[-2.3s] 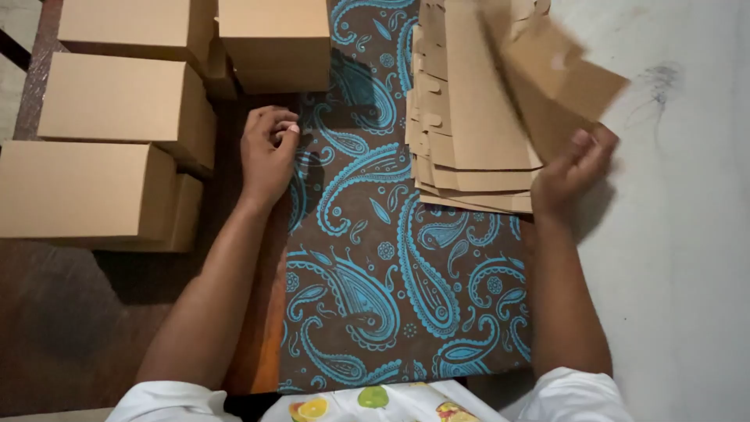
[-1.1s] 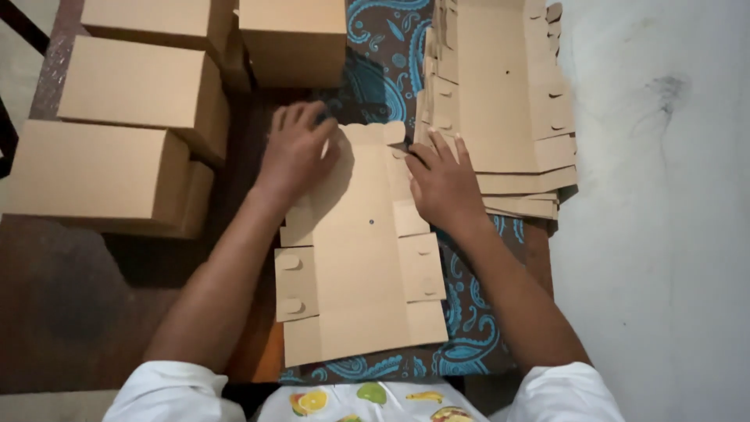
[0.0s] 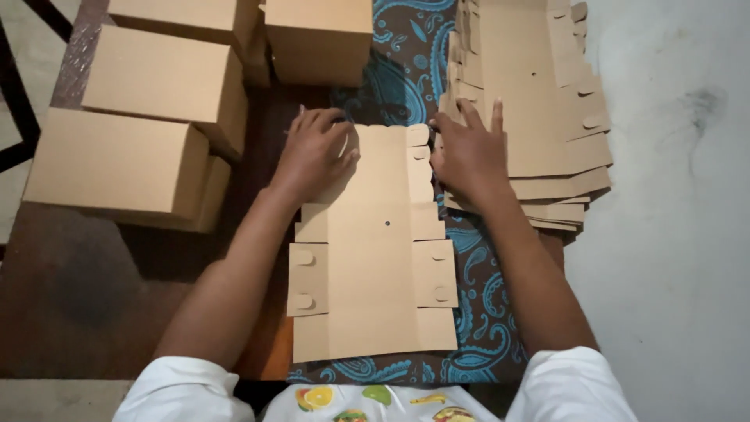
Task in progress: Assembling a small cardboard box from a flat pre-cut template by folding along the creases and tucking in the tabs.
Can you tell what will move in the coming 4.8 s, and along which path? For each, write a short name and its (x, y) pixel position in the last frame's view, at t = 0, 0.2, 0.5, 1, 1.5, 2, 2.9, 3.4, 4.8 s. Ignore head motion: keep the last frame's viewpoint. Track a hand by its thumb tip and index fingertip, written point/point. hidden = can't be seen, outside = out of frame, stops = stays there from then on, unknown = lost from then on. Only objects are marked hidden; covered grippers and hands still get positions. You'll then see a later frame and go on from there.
flat brown cardboard box template: (370, 240) (372, 240) (373, 241) (376, 232) (376, 230) stops
left hand: (354, 153)/(352, 130) (353, 155)/(358, 126) (353, 157)/(361, 118) (355, 176)/(364, 120) (370, 176)/(374, 142) (366, 173)/(374, 151) (360, 154)/(364, 121) (385, 189)/(382, 147) (380, 176)/(378, 144)
right hand: (441, 150)/(436, 121) (437, 136)/(434, 110) (412, 156)/(413, 119) (427, 144)/(427, 126) (423, 146)/(410, 146) (411, 171)/(382, 143) (434, 137)/(424, 122) (436, 137)/(434, 98) (422, 152)/(402, 126)

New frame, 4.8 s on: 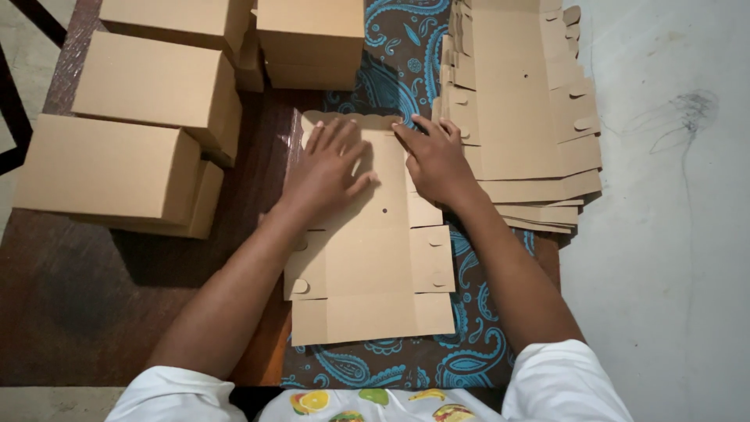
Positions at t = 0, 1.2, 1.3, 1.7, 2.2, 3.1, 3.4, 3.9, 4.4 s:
left hand: (373, 179)/(371, 147) (351, 163)/(343, 123) (351, 163)/(341, 125) (311, 142)/(305, 125) (309, 151)/(307, 144) (333, 172)/(337, 155) (334, 159)/(336, 154) (328, 172)/(334, 154) (328, 177)/(335, 154)
right hand: (415, 154)/(395, 128) (413, 154)/(392, 128) (413, 155)/(392, 130) (433, 144)/(424, 108) (436, 153)/(431, 125) (406, 172)/(400, 137) (410, 156)/(400, 144) (411, 166)/(400, 140) (409, 168)/(400, 143)

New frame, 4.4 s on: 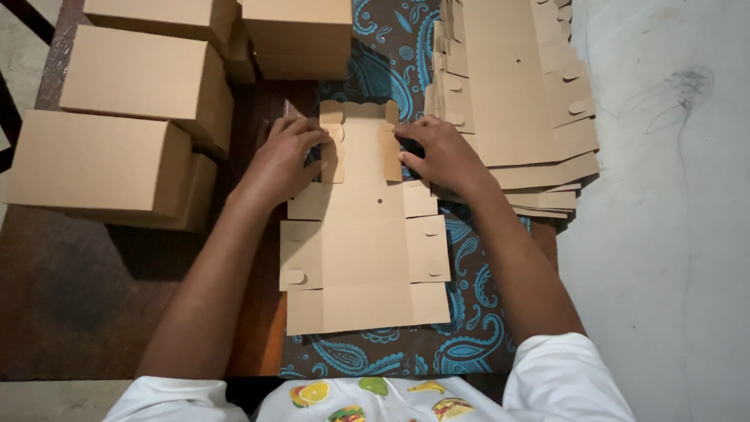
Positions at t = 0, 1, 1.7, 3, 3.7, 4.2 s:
flat brown cardboard box template: (364, 217) (366, 217) (370, 183) (364, 185) (360, 184) (358, 187)
left hand: (320, 167)/(327, 144) (291, 194)/(298, 159) (308, 167)/(302, 165) (327, 172)/(331, 167) (323, 167)/(328, 161) (314, 183)/(319, 163)
right hand: (402, 157)/(392, 131) (418, 201)/(404, 161) (426, 150)/(418, 131) (407, 166)/(418, 158) (403, 160)/(404, 150) (402, 189)/(405, 158)

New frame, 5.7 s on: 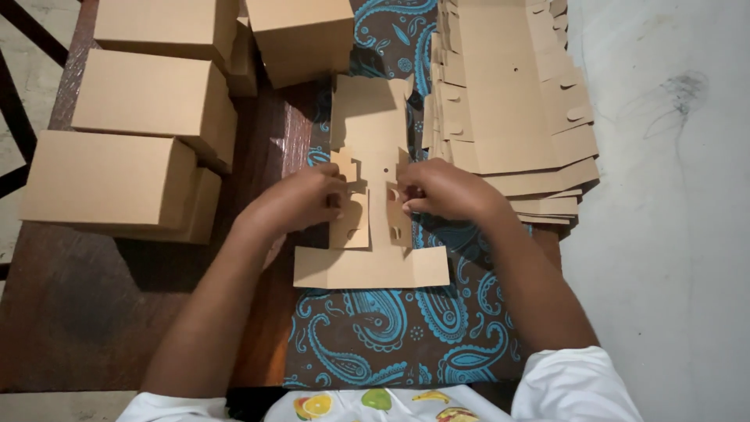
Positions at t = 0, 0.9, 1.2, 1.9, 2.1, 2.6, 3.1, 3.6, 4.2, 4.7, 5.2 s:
left hand: (338, 218)/(338, 206) (330, 208)/(333, 196) (325, 216)/(335, 200) (318, 229)/(340, 198) (305, 217)/(326, 204) (324, 240)/(331, 207) (333, 249)/(336, 245) (337, 268)/(339, 261) (331, 284)/(345, 257) (367, 295)/(371, 254) (339, 261)/(328, 264)
right hand: (403, 208)/(406, 201) (408, 202)/(408, 195) (410, 210)/(407, 196) (414, 235)/(406, 198) (422, 224)/(408, 189) (428, 252)/(420, 223) (438, 234)/(427, 215) (402, 262)/(410, 231) (413, 277)/(398, 239) (407, 283)/(402, 218) (435, 264)/(432, 246)

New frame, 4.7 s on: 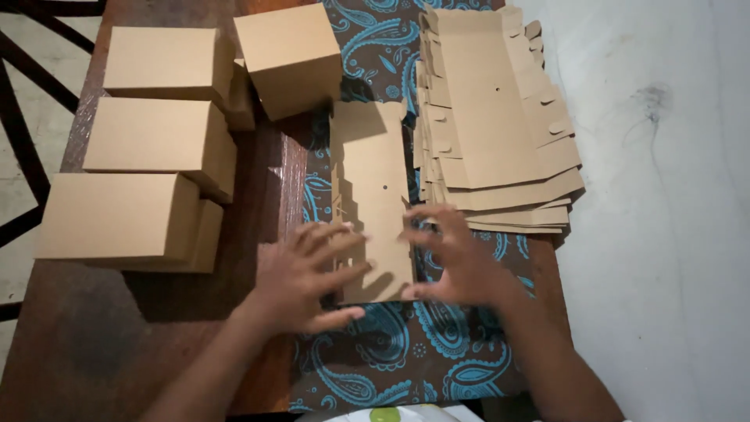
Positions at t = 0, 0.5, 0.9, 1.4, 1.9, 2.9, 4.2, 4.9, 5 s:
flat brown cardboard box template: (373, 203) (373, 205) (372, 206) (365, 205) (365, 218) stops
left hand: (364, 313)/(366, 272) (337, 282)/(326, 286) (372, 200)/(363, 160) (347, 197)/(333, 167) (368, 187)/(343, 154) (360, 192)/(354, 139) (353, 172)/(324, 152) (339, 167)/(316, 145) (339, 167)/(316, 143)
right hand: (403, 300)/(394, 236) (431, 279)/(427, 262) (380, 181)/(385, 143) (391, 185)/(399, 155) (365, 173)/(375, 143) (368, 169)/(370, 110) (366, 164)/(362, 138) stops

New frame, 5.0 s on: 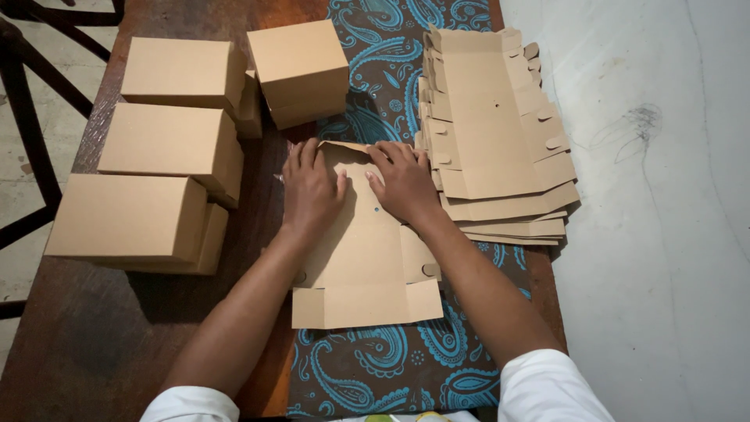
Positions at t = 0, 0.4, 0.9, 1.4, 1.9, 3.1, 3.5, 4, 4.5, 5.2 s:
left hand: (343, 176)/(322, 152) (339, 176)/(321, 155) (341, 175)/(318, 150) (352, 183)/(348, 150) (364, 189)/(341, 151) (370, 240)/(371, 207) (365, 251)/(352, 248) (356, 230)/(348, 201) (361, 231)/(351, 185) (363, 232)/(328, 192)
right hand: (369, 174)/(368, 151) (368, 174)/(366, 152) (369, 174)/(366, 150) (369, 174)/(364, 156) (372, 177)/(378, 149) (404, 142)/(394, 140) (410, 195)/(396, 189) (375, 209)/(371, 198) (366, 207)/(356, 180) (376, 207)/(395, 180)

